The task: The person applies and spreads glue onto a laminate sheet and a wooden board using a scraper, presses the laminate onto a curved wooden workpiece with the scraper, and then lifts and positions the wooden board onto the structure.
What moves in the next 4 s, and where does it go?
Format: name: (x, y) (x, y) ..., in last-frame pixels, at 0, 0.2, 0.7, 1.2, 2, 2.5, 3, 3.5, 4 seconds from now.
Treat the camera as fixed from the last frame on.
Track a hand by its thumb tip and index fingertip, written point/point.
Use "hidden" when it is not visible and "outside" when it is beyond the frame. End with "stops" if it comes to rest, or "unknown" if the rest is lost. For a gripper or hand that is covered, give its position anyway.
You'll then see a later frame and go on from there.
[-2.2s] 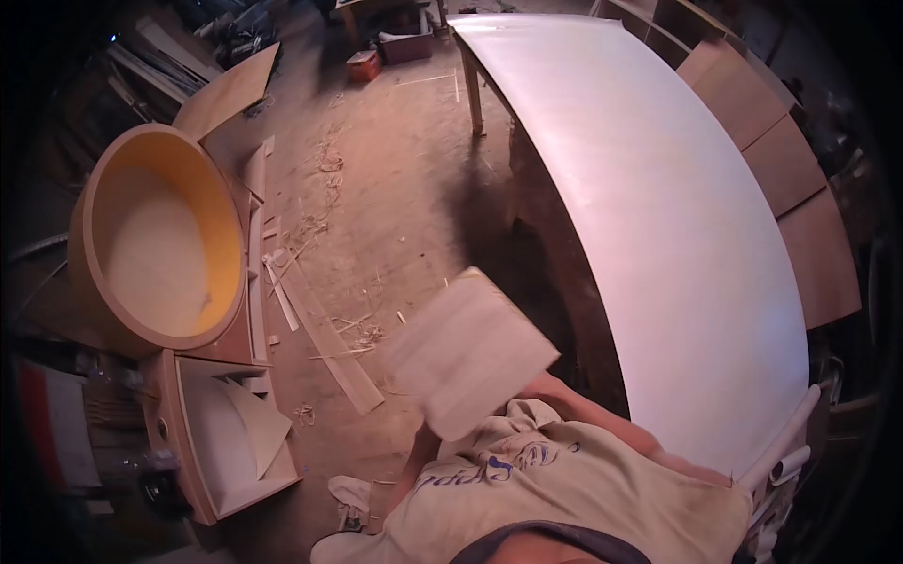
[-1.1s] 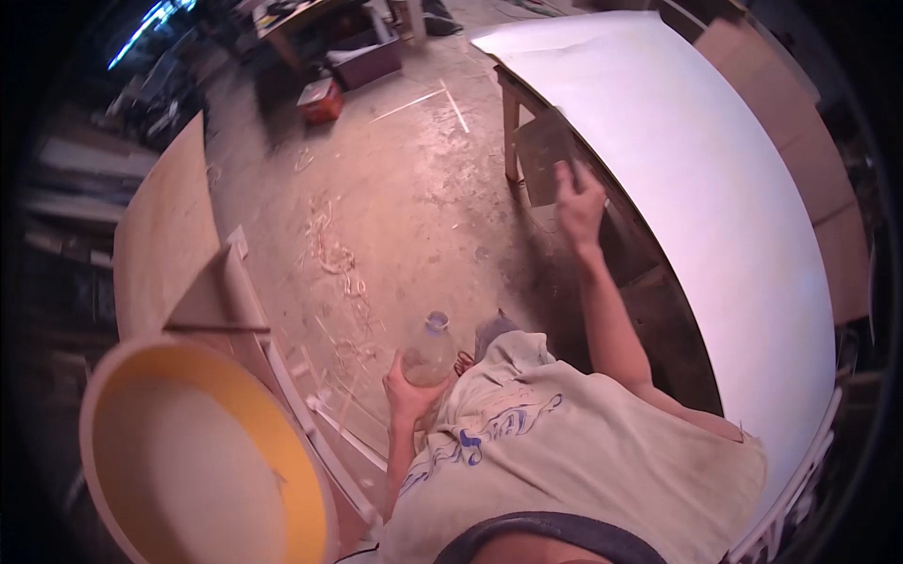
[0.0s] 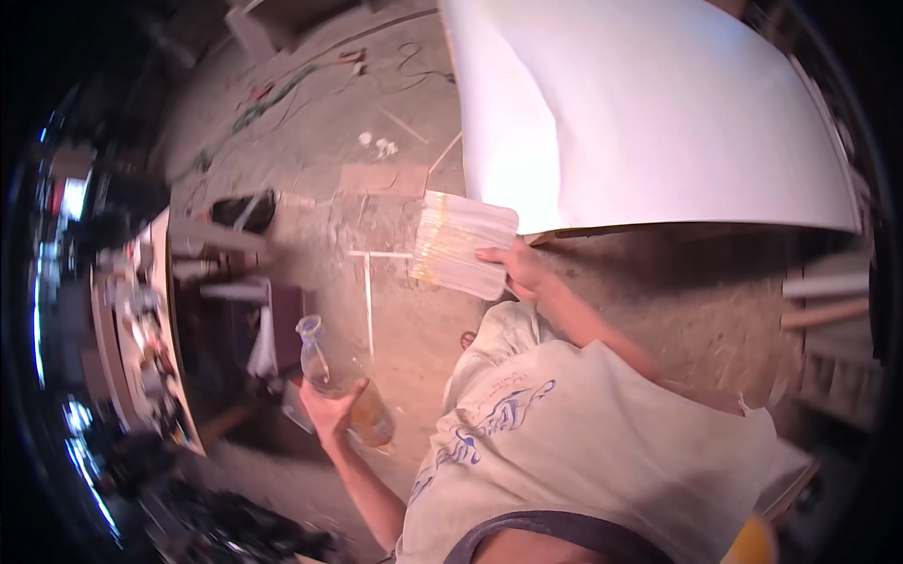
flat rectangular glue scraper: (464, 245) (472, 213) (512, 149) (481, 240) (619, 71) outside (540, 52) stops
clear plastic bottle of yellow glue: (343, 386) (286, 244) (343, 22) outside (453, 23) (406, 57) (393, 207) (439, 244) (451, 159)
left hand: (365, 381)/(332, 361) (300, 261)/(284, 231) (368, 37)/(365, 20) (462, 8)/outside (474, 29)/(460, 0) (427, 47)/(394, 45) (404, 191)/(367, 196) (449, 225)/(420, 238) (476, 165)/(438, 161)
right hand: (478, 253)/(472, 235) (480, 218)/(482, 203) (514, 156)/(534, 154) (469, 247)/(491, 259) (624, 78)/(638, 75) outside (557, 55)/(539, 53) (559, 48)/(538, 42) (561, 54)/(537, 53)

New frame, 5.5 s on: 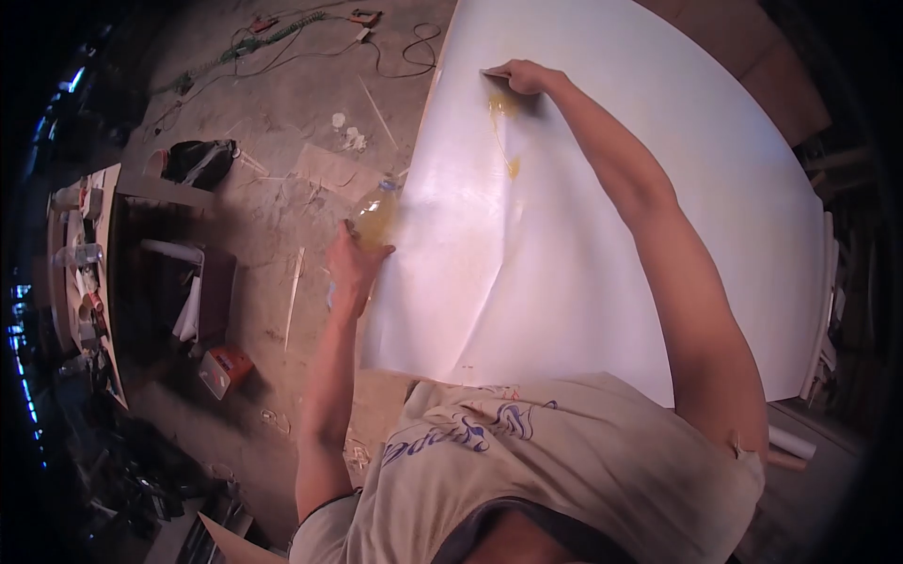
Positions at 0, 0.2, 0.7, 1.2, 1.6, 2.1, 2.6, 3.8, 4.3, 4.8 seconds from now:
flat rectangular glue scraper: (502, 76) (496, 117) (463, 301) (433, 395) (525, 329) (582, 147) (592, 159) (554, 357) (570, 159) (569, 122)
clear plastic bottle of yellow glue: (365, 237) (368, 237) (369, 246) (326, 276) (316, 342) (352, 434) (364, 435) (344, 406) (359, 381) (352, 371)
left hand: (388, 247)/(354, 226) (392, 249)/(356, 229) (391, 252)/(357, 229) (348, 276)/(316, 254) (332, 339)/(304, 323) (369, 428)/(344, 425) (380, 430)/(362, 437) (358, 403)/(336, 389) (376, 370)/(338, 362) (368, 357)/(329, 361)
right hand: (516, 77)/(493, 72) (517, 122)/(485, 114) (489, 323)/(454, 297) (451, 419)/(427, 391) (535, 361)/(548, 333) (602, 158)/(581, 140) (619, 175)/(585, 154) (567, 383)/(577, 360) (593, 170)/(583, 151) (581, 128)/(562, 111)

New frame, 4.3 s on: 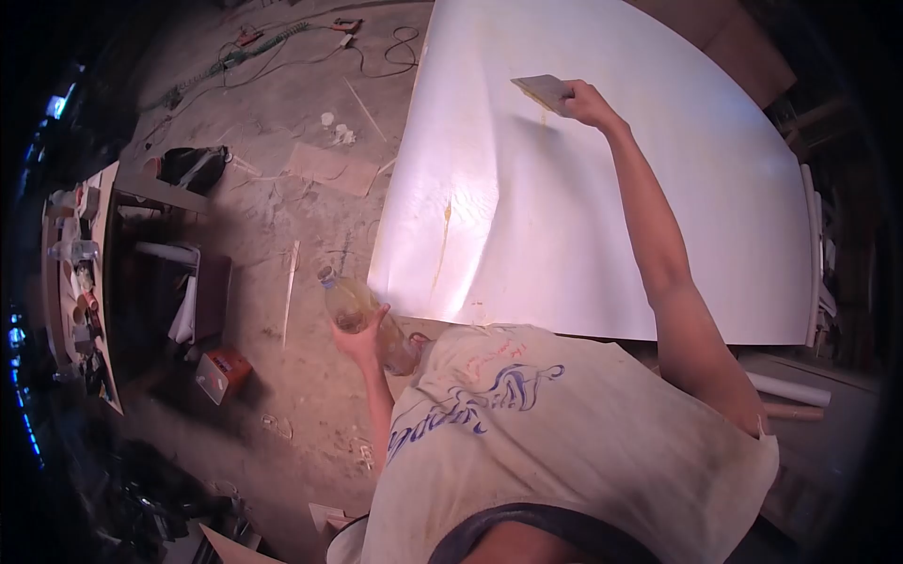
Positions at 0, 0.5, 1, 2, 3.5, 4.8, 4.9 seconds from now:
flat rectangular glue scraper: (546, 94) (542, 75) (519, 212) (502, 96) (405, 317) (469, 306) (465, 322)
right hand: (567, 100)/(556, 88) (552, 78)/(535, 68) (543, 227)/(514, 209) (522, 104)/(512, 94) (431, 334)/(408, 318) (495, 321)/(466, 303) (496, 336)/(464, 318)

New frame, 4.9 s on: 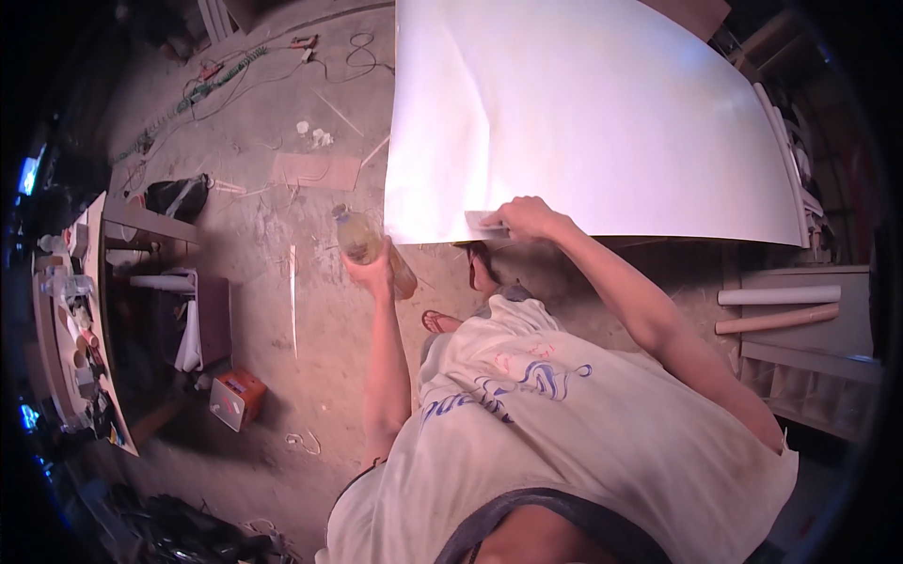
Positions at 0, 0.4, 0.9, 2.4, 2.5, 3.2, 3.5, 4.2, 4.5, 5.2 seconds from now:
flat rectangular glue scraper: (488, 224) (471, 210) (416, 66) outside outside outside outside (501, 5) outside outside
clear plastic bottle of yellow glue: (372, 251) (360, 264) (260, 272) (284, 13) (285, 12) outside outside outside stops
left hand: (388, 236)/(354, 240) (368, 255)/(340, 254) (268, 267)/(251, 265) (287, 10)/(287, 7) (288, 10)/(288, 9) outside outside outside stops
right hand: (521, 229)/(486, 223) (491, 212)/(493, 199) (425, 78)/(427, 63) outside outside outside/(503, 3) outside/(504, 1) (492, 1)/(504, 9) outside/(497, 1) outside

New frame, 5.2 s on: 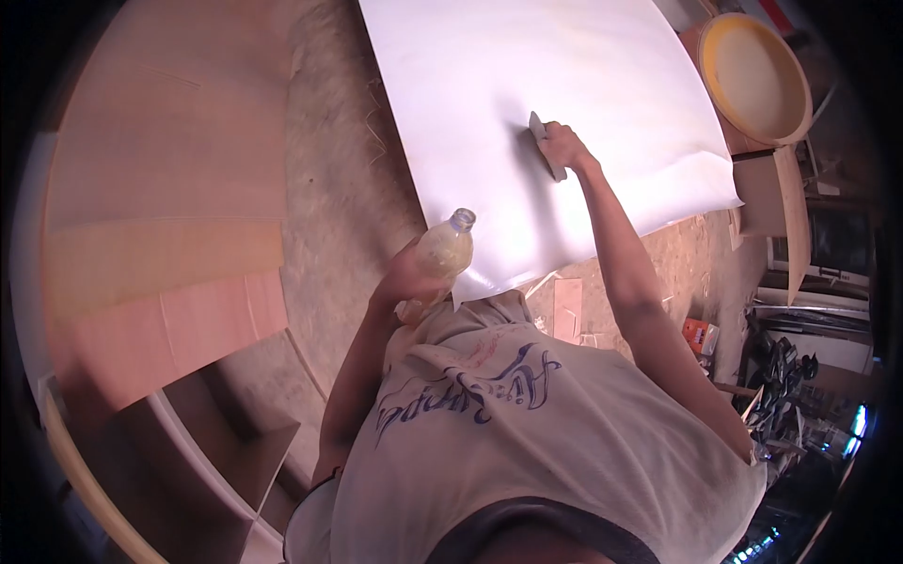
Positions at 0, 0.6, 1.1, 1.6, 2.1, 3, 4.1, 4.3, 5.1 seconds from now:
flat rectangular glue scraper: (547, 147) (460, 152) (619, 124) (726, 194) (716, 371) (496, 492) (683, 190) (638, 172) (638, 186)
clear plastic bottle of yellow glue: (436, 264) (438, 267) (458, 260) (315, 290) (429, 145) (610, 95) (510, 8) (434, 9) (399, 16)
left hand: (450, 283)/(443, 240) (448, 288)/(444, 254) (470, 279)/(461, 237) (325, 299)/(287, 264) (440, 186)/(458, 123) (598, 134)/(620, 127) (526, 25)/outside (452, 20)/outside (411, 34)/(408, 3)
right hand: (546, 140)/(547, 133) (456, 147)/(464, 140) (630, 125)/(627, 121) (739, 207)/(739, 202) (715, 387)/(721, 382) (488, 503)/(497, 498) (682, 199)/(684, 200) (638, 186)/(644, 177) (638, 201)/(642, 196)

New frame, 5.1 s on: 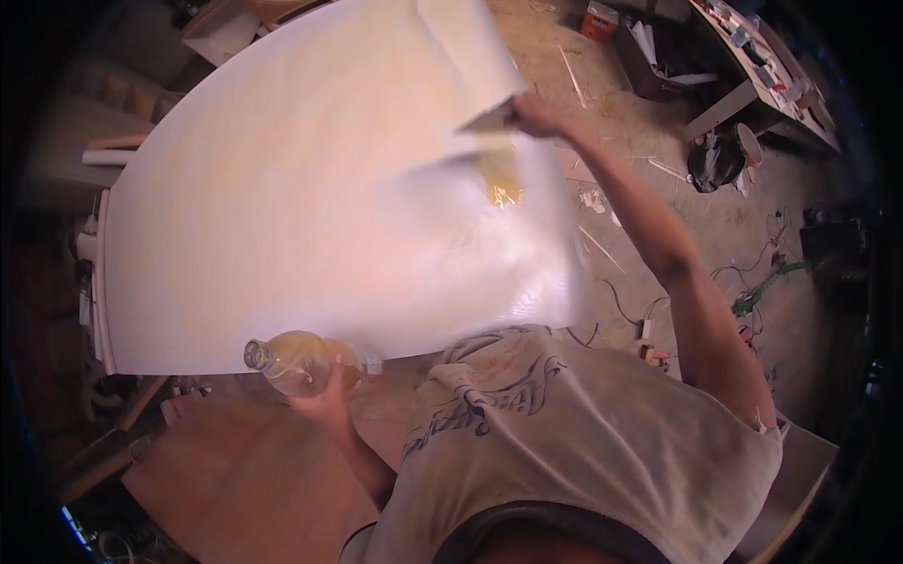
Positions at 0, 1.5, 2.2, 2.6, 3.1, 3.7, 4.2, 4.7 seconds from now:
flat rectangular glue scraper: (491, 118) (543, 270) (566, 312) (486, 161) (452, 132) (506, 249) (508, 240) (524, 290)
clear plastic bottle of yellow glue: (313, 364) (346, 386) (323, 426) (300, 410) (297, 389) (278, 374) (284, 358) (283, 337)
left hand: (336, 355)/(295, 351) (376, 388)/(323, 368) (351, 434)/(292, 418) (329, 411)/(278, 399) (327, 387)/(277, 374) (306, 378)/(257, 354) (314, 365)/(270, 338) (311, 345)/(262, 317)
right hand: (508, 123)/(500, 115) (570, 282)/(543, 276) (591, 330)/(593, 316) (513, 166)/(490, 155) (472, 132)/(449, 129) (531, 260)/(504, 249) (528, 255)/(502, 237) (549, 311)/(518, 292)

